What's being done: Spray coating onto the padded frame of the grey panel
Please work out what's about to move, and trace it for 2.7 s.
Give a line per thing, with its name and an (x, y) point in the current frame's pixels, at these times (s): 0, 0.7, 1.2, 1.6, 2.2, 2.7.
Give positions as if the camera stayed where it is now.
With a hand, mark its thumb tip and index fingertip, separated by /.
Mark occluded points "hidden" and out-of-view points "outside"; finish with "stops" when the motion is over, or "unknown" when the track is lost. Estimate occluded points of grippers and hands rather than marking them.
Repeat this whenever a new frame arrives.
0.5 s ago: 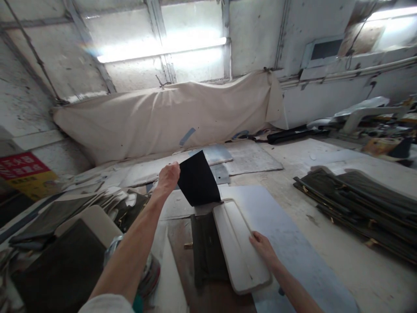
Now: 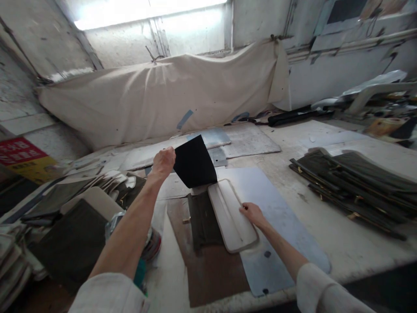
black masking sheet: (195, 163) (192, 167) (187, 170) (186, 172) (185, 185) (204, 235)
grey padded panel with olive flap: (225, 217) (226, 219) (226, 221) (222, 222) (227, 219) (233, 220)
left hand: (173, 152)/(173, 156) (169, 157)/(169, 160) (163, 160)/(164, 163) (162, 162)/(164, 165) (165, 189)/(170, 186) (197, 272)/(201, 272)
right hand: (238, 210)/(240, 210) (240, 211)/(244, 211) (241, 211)/(245, 215) (225, 211)/(227, 204) (234, 209)/(238, 214) (229, 212)/(225, 210)

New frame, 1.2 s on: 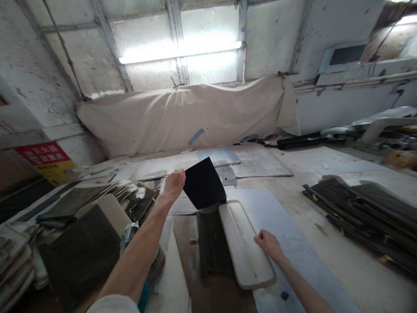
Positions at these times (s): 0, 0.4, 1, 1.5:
black masking sheet: (204, 184) (202, 186) (203, 199) (217, 256)
left hand: (184, 173)/(183, 176) (182, 175)/(182, 178) (185, 201)/(189, 198) (210, 298)/(213, 300)
right hand: (254, 235)/(259, 240) (237, 232)/(240, 225) (247, 231)/(251, 237) (242, 234)/(238, 232)

